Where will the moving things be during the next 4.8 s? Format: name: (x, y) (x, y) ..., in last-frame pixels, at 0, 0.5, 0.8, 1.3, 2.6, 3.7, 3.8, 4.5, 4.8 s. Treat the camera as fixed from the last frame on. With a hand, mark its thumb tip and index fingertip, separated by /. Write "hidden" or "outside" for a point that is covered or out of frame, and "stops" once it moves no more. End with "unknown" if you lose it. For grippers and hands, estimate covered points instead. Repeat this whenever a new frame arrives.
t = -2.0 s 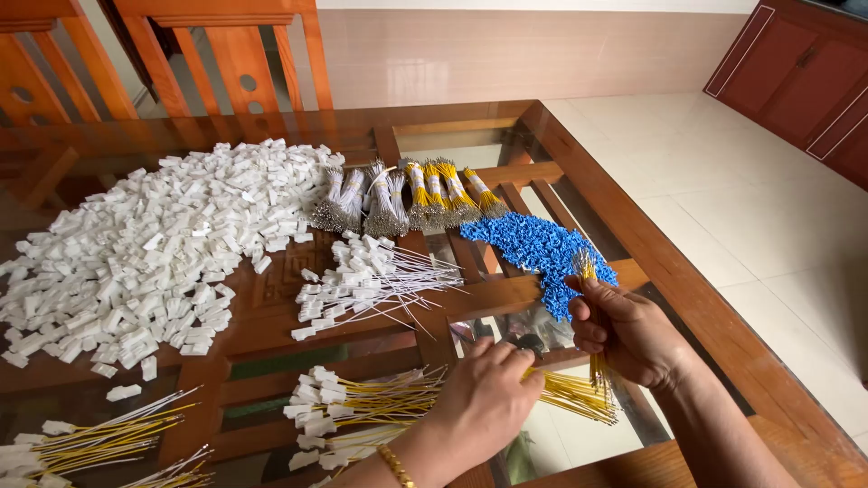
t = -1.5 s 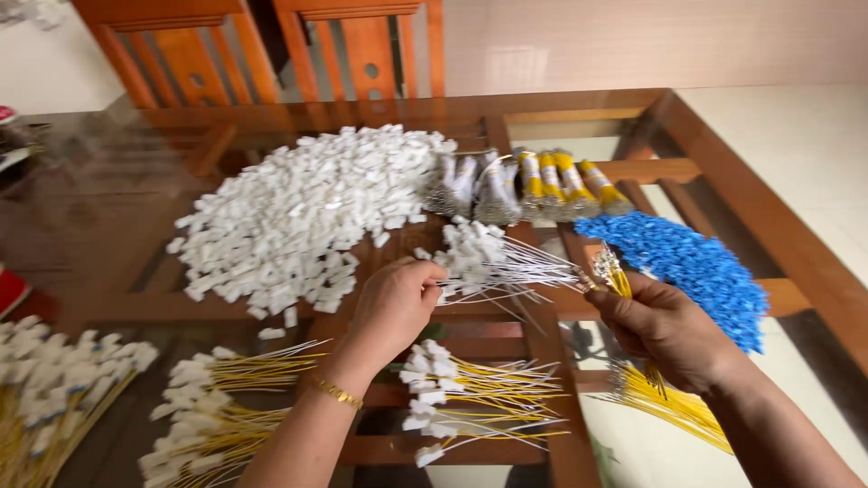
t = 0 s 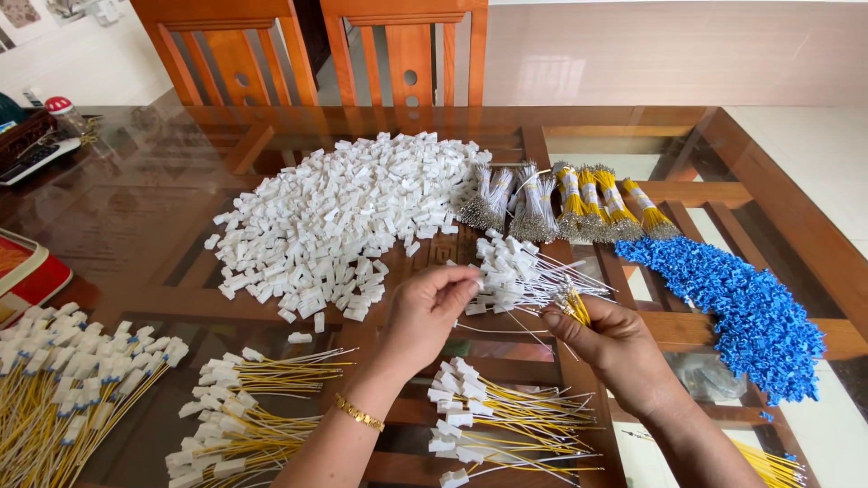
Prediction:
bunch of yellow wires: (578, 310) (565, 315) (563, 317) (554, 319) (568, 311) (563, 322) (558, 324) (556, 317) (546, 322)
white connector with wire: (477, 283) (516, 317) (521, 326) (522, 330) (474, 334) hidden hidden hidden hidden
white connector with wire: hidden hidden hidden hidden (459, 320) (510, 320) (511, 322) (517, 324) (519, 328)
left hand: (476, 292)/(483, 279) (507, 315)/(519, 312) (513, 327)/(521, 321) (512, 325)/(520, 321) (449, 328)/(452, 314) (499, 330)/(508, 318) (501, 332)/(510, 319) (505, 335)/(514, 320) (514, 340)/(520, 327)
right hand: (552, 322)/(542, 320) (553, 335)/(555, 328) (553, 338)/(554, 337) (541, 338)/(552, 349) (540, 325)/(546, 341) (549, 341)/(550, 344) (546, 343)/(554, 350) (543, 336)/(556, 347) (541, 340)/(547, 337)

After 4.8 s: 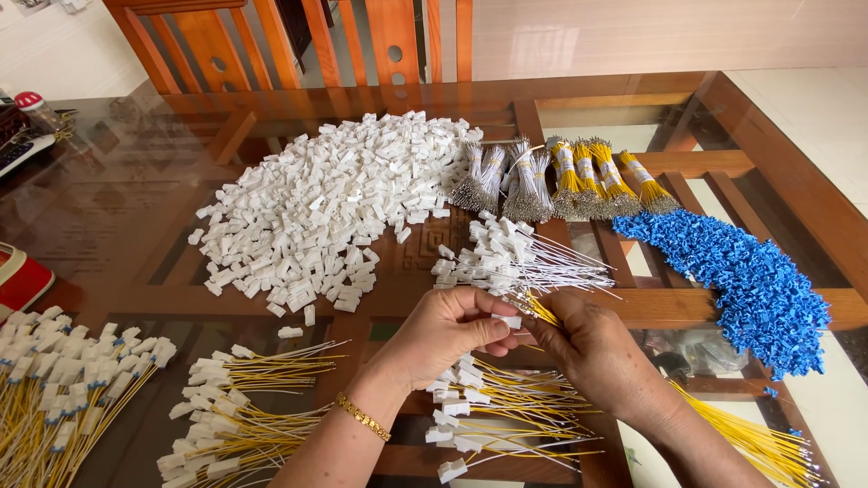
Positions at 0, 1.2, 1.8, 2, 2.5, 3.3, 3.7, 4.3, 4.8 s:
bunch of yellow wires: (540, 310) (527, 319) (570, 302) (580, 297) (574, 297) (548, 307) (562, 302) (549, 310) (546, 313)
white connector with wire: (509, 321) (470, 349) (470, 349) (470, 349) (470, 349) hidden hidden hidden hidden
white connector with wire: hidden hidden hidden hidden (441, 249) (513, 315) (507, 312) (510, 318) (512, 323)
left hand: (506, 331)/(512, 318) (485, 275)/(516, 244) (433, 261)/(438, 254) (439, 263)/(450, 248) (437, 251)/(447, 250) (509, 320)/(516, 316) (500, 308)/(511, 302) (501, 312)/(511, 310) (504, 315)/(513, 316)
right hand: (535, 329)/(541, 326) (539, 335)/(530, 356) (557, 308)/(538, 314) (560, 305)/(554, 311) (557, 306)/(552, 311) (537, 328)/(533, 337) (540, 325)/(536, 321) (533, 328)/(562, 343) (534, 334)/(543, 335)

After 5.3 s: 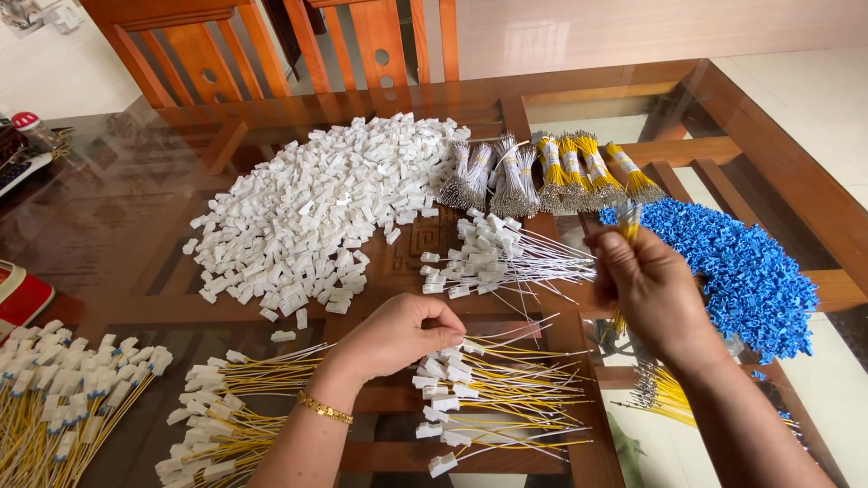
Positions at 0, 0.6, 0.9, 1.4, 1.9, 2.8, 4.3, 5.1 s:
bunch of yellow wires: (627, 244) (580, 265) (553, 282) (529, 293) (540, 291) (530, 298) (574, 252) (556, 282)
white connector with wire: (471, 346) (462, 320) (462, 320) hidden hidden hidden hidden hidden
white connector with wire: hidden (434, 260) (438, 258) (478, 301) (482, 304) (481, 304) (456, 322) (456, 322)
white connector with wire: hidden hidden hidden hidden hidden hidden (427, 286) (420, 253)
left hand: (456, 340)/(460, 338) (430, 265)/(435, 255) (434, 264)/(447, 253) (478, 309)/(484, 308) (473, 303)/(489, 295) (471, 299)/(480, 293) (421, 295)/(427, 280) (426, 268)/(427, 250)
right hand: (607, 233)/(586, 254) (548, 274)/(559, 297) (521, 293)/(532, 308) (509, 303)/(508, 324) (519, 312)/(519, 317) (509, 317)/(521, 333) (564, 259)/(553, 268) (513, 294)/(518, 294)

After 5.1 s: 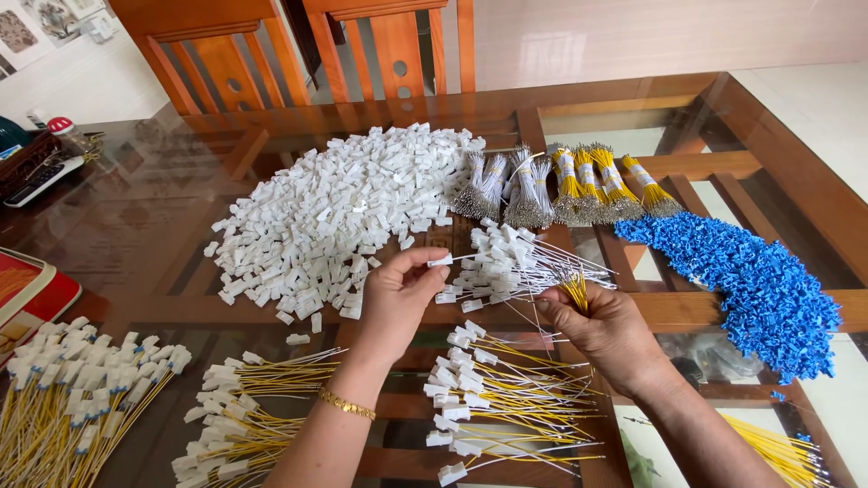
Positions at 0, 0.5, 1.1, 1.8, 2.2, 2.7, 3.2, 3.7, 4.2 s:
bunch of yellow wires: (576, 294) (557, 305) (560, 302) (547, 310) (536, 320) (630, 257) (580, 292) (576, 298) (556, 313)
white connector with wire: (441, 260) (502, 308) (508, 315) (507, 316) (505, 320) (470, 331) (472, 330) hidden hidden
white connector with wire: hidden hidden hidden hidden hidden (449, 292) (455, 294) (465, 294) (494, 317)
left hand: (445, 275)/(447, 257) (492, 316)/(503, 299) (496, 322)/(506, 304) (493, 319)/(501, 307) (495, 320)/(502, 307) (458, 338)/(464, 324) (451, 307)/(452, 286) (464, 308)/(467, 294) (488, 328)/(494, 313)
right hand: (533, 304)/(538, 305) (540, 320)/(547, 330) (536, 318)/(544, 330) (541, 331)/(540, 327) (538, 337)/(538, 316) (610, 259)/(590, 263) (544, 300)/(552, 310) (531, 307)/(535, 307) (531, 330)/(544, 335)

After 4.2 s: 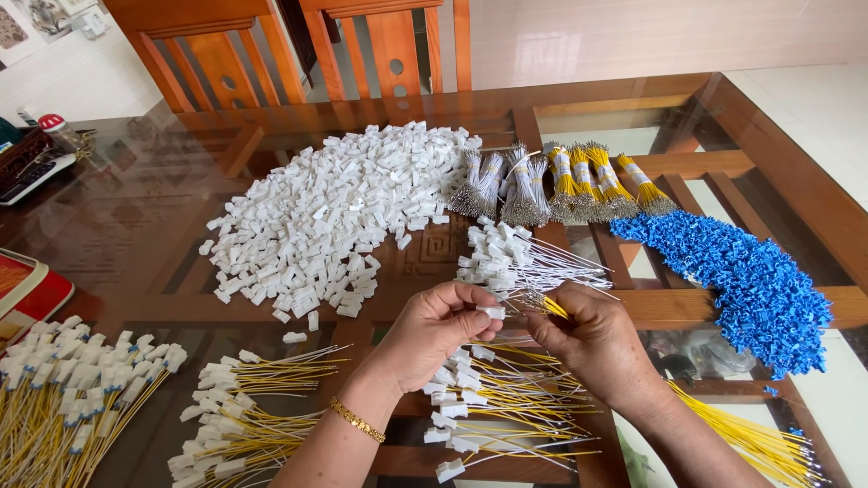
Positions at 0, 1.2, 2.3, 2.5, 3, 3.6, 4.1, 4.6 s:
bunch of yellow wires: (553, 308) (545, 301) (584, 279) (579, 283) (558, 296) (555, 300) stops
white connector with wire: hidden hidden (484, 310) (483, 303) (495, 298) (502, 310) (499, 305) (506, 312)
left hand: (486, 323)/(492, 308) (485, 331)/(489, 320) (484, 320)/(481, 312) (480, 310)/(477, 306) (499, 310)/(506, 298) (498, 304)/(511, 298) (489, 300)/(501, 291) (497, 308)/(507, 299)
right hand: (529, 324)/(542, 330) (530, 318)/(515, 314) (550, 290)/(556, 301) (548, 291)/(552, 300) (530, 309)/(533, 315) (523, 309)/(536, 330) (529, 314)/(542, 341) (532, 314)/(540, 334)

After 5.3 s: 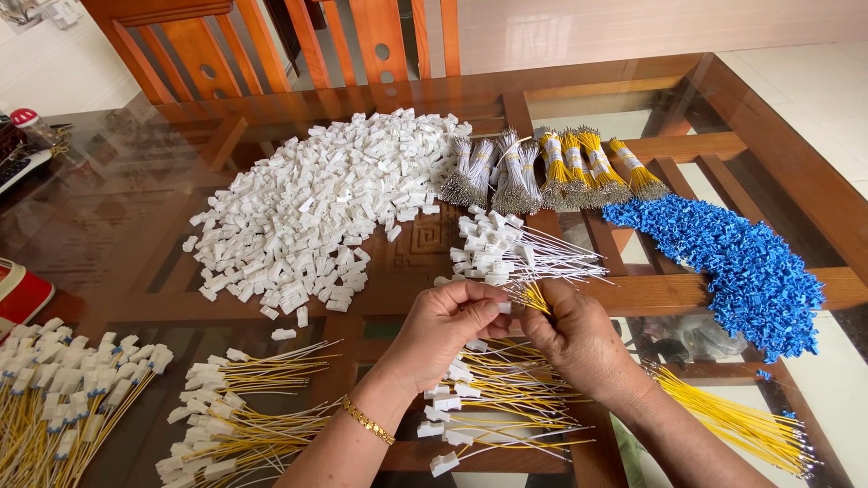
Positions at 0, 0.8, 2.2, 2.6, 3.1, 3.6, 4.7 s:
bunch of yellow wires: (534, 298) (583, 263) (530, 294) (528, 300) (597, 241) (560, 278) (549, 287)
white connector with wire: (503, 308) (459, 310) hidden hidden hidden hidden hidden
white connector with wire: hidden (445, 282) (491, 305) (500, 308) (460, 309) hidden hidden
white connector with wire: hidden hidden hidden hidden (462, 282) (468, 278) (479, 298)
left hand: (496, 303)/(505, 294) (440, 287)/(442, 266) (481, 308)/(493, 296) (489, 311)/(500, 303) (456, 290)/(461, 276) (465, 291)/(465, 276) (487, 305)/(491, 285)
right hand: (527, 317)/(533, 325) (560, 266)/(560, 280) (522, 316)/(520, 315) (522, 318)/(531, 320) (580, 247)/(565, 263) (532, 284)/(539, 289) (519, 306)/(527, 311)

